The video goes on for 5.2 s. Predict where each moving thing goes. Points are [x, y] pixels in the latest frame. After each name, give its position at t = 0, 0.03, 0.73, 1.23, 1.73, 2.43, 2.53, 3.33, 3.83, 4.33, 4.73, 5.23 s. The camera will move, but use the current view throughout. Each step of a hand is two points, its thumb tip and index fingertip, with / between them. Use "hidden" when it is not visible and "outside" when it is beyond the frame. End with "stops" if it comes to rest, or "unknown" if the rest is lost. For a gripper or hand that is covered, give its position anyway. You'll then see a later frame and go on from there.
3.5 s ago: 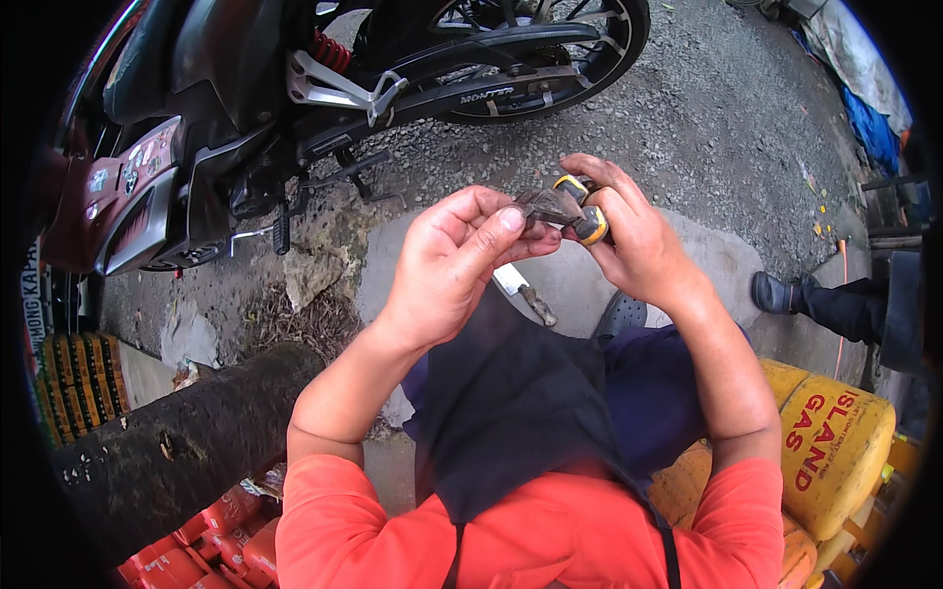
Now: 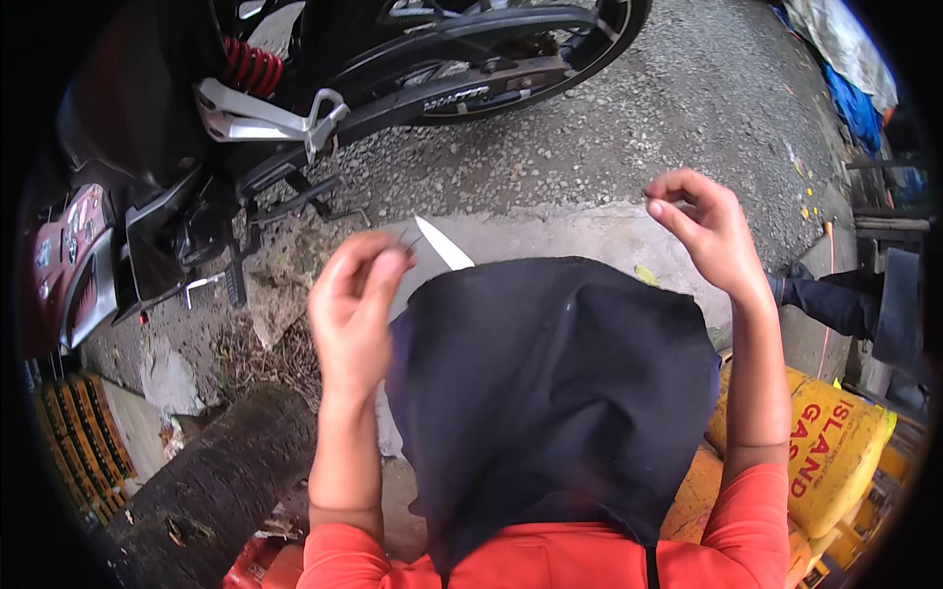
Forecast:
short thin metal wire: [407, 241] [435, 223] [456, 72] [464, 44] [521, 31] outside [503, 1] [412, 16] [443, 31] [433, 35] [411, 17] [404, 39]
black plastic chain guard: [471, 32] [471, 32] [471, 32] [471, 32] [471, 32] [471, 32] [471, 32] [471, 32] [471, 32] [471, 32] [392, 35] [382, 42]
left hand: [388, 258]/[396, 247] [404, 234]/[411, 224] [459, 86]/[444, 78] [460, 58]/[450, 49] [513, 42]/[507, 25] [514, 2]/outside [489, 9]/[479, 1] [401, 20]/[395, 20] [432, 45]/[429, 40] [427, 44]/[431, 39] [384, 72]/[401, 84] [374, 79]/[405, 81]
right hand: [655, 208]/[656, 198] [626, 196]/[626, 186] [468, 67]/[464, 69] [478, 44]/[468, 36] [538, 35]/[539, 20] [537, 2]/outside [525, 7]/outside [437, 12]/[427, 8] [457, 25]/[453, 25] [443, 28]/[441, 28] [424, 13]/[417, 10] [412, 30]/[403, 28]

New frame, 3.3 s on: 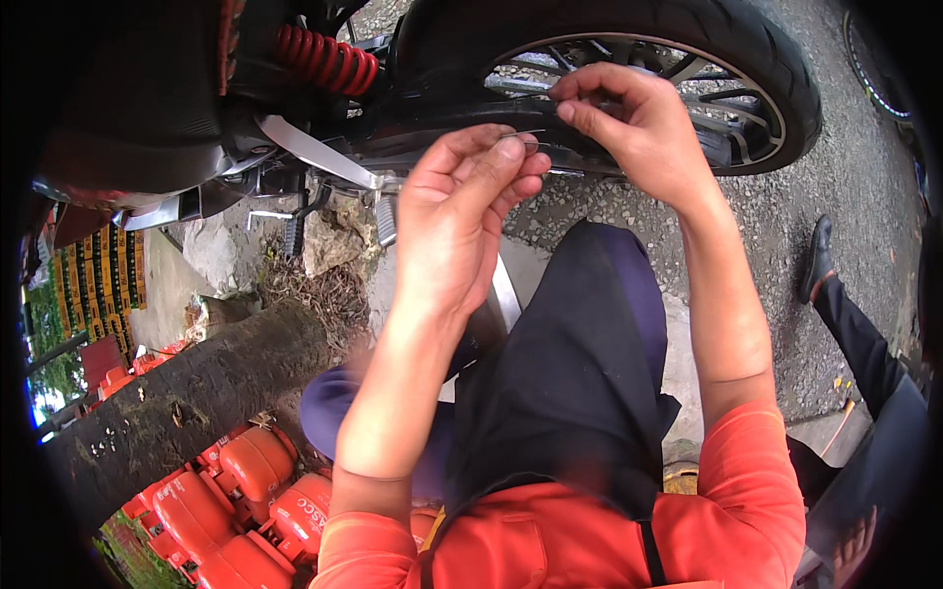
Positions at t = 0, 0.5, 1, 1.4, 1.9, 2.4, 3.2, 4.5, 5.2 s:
short thin metal wire: [528, 138] [570, 129] [558, 125] [545, 84] [531, 98] stops
left hand: [511, 146]/[509, 130] [551, 139]/[552, 127] [547, 132]/[556, 123] [496, 131]/[513, 136] [483, 134]/[518, 138] [504, 127]/[517, 137] [513, 127]/[518, 134] [518, 126]/[510, 106] [555, 111]/[539, 120]
right hand: [569, 115]/[562, 97] [585, 134]/[583, 126] [570, 128]/[570, 121] [560, 87]/[555, 77] [543, 93]/[535, 84] [541, 92]/[528, 81] [544, 97]/[529, 86] [540, 102]/[530, 92] [543, 79]/[540, 78]

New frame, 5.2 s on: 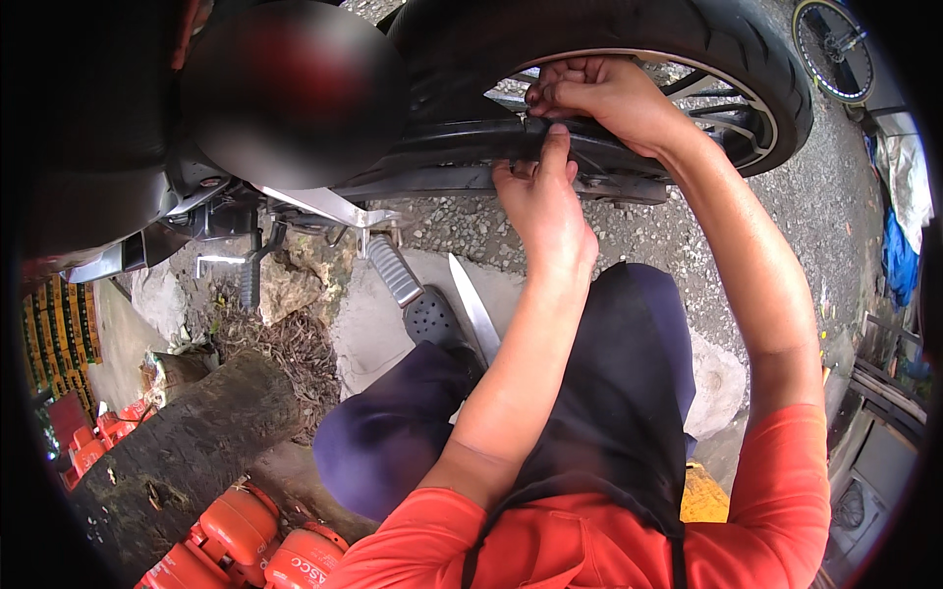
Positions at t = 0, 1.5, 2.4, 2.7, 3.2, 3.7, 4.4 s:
left hand: [561, 128]/[531, 137] [476, 140]/[492, 126] [513, 147]/[494, 122] [512, 144]/[490, 118] [518, 144]/[499, 122] stops
right hand: [545, 92]/[539, 91] [537, 108]/[531, 107] [543, 115]/[522, 109] [539, 117]/[525, 109] [544, 122]/[531, 111] [544, 121]/[533, 112] [538, 121]/[536, 118]

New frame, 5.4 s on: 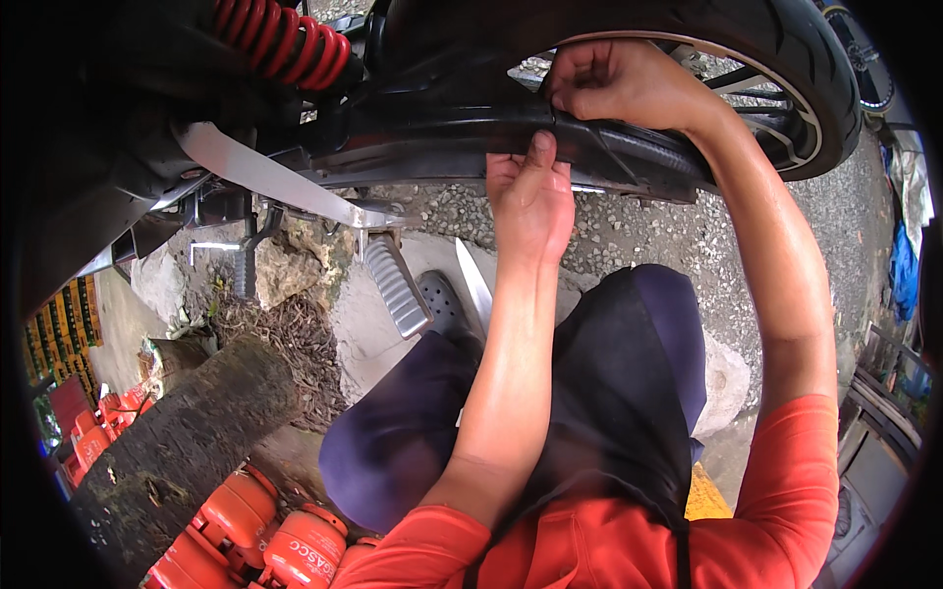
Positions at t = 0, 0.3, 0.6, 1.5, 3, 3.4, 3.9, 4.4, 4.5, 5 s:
black plastic chain guard: [560, 137] [558, 134] [549, 138] stops
left hand: [544, 139]/[520, 112] [548, 148]/[520, 114] [540, 148]/[515, 108] [528, 149]/[515, 111] [509, 143]/[513, 112] [518, 138]/[519, 110] [522, 133]/[516, 123] [515, 134]/[517, 119] stops

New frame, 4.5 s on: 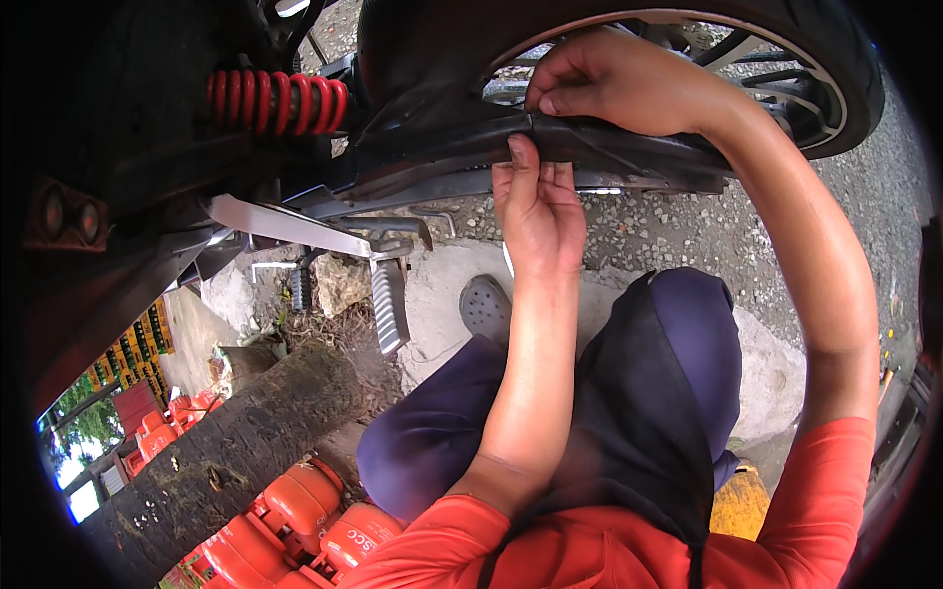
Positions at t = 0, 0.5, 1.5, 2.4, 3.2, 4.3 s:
right hand: [551, 107]/[548, 102] [551, 111]/[546, 100] [563, 137]/[556, 114] [566, 132]/[555, 117] [574, 138]/[553, 111] [571, 141]/[552, 111]

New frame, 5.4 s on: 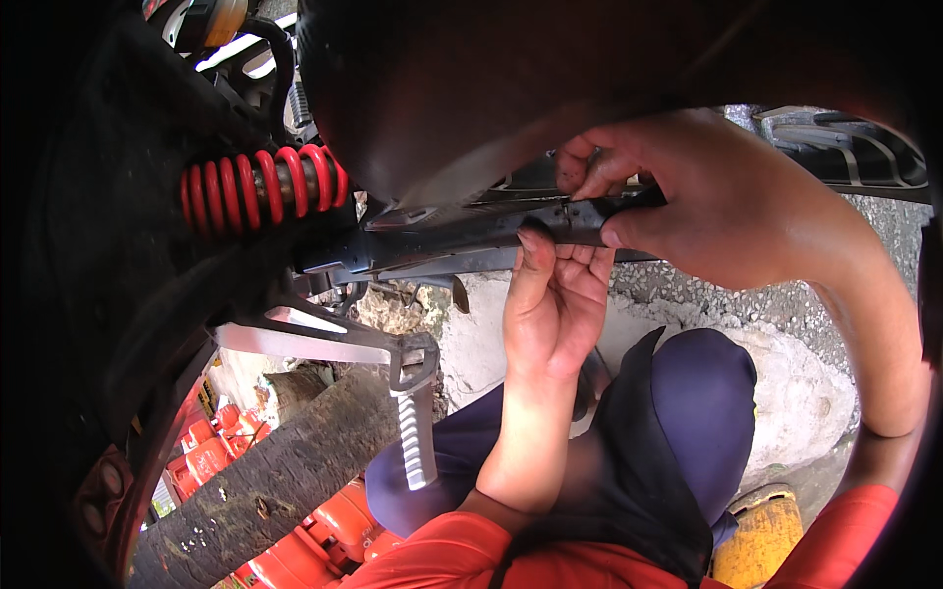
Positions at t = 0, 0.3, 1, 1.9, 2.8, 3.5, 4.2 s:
right hand: [629, 228]/[593, 171] [630, 224]/[593, 167] [624, 233]/[596, 189] [622, 233]/[605, 200] [624, 245]/[601, 200] [629, 244]/[608, 197] [624, 230]/[615, 187]

